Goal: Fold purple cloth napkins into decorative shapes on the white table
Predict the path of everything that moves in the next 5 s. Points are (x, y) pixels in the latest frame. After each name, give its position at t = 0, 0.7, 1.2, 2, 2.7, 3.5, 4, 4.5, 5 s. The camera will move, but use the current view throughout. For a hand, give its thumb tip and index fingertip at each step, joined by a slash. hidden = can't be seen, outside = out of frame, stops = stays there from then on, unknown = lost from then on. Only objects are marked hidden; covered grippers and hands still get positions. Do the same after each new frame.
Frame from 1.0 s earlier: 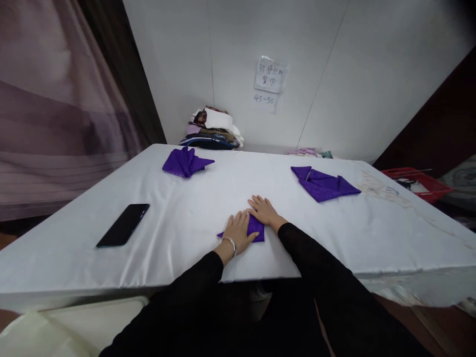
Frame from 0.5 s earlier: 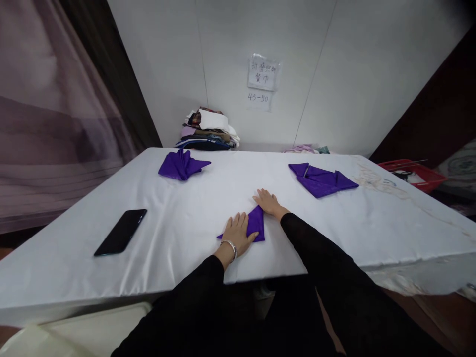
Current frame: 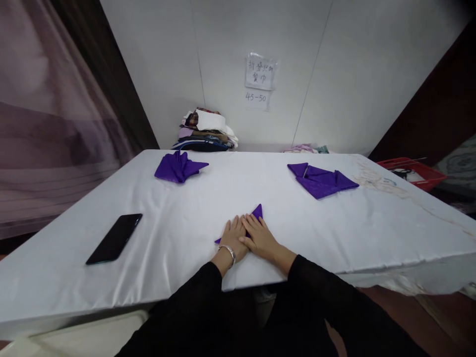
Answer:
triangular folded purple napkin: (248, 228) (248, 228) (249, 231) (244, 214) (241, 222) stops
left hand: (249, 238)/(248, 220) (255, 235)/(247, 219) (256, 238)/(246, 218) (230, 218)/(234, 215) (261, 233)/(255, 216) (251, 236)/(246, 215) (230, 232)/(222, 216) (257, 225)/(250, 210) (231, 220)/(227, 207)
right hand: (239, 240)/(242, 219) (258, 212)/(257, 203) (266, 227)/(254, 216) (259, 217)/(254, 215) (261, 226)/(260, 223) (244, 241)/(244, 217) (254, 245)/(252, 223) stops

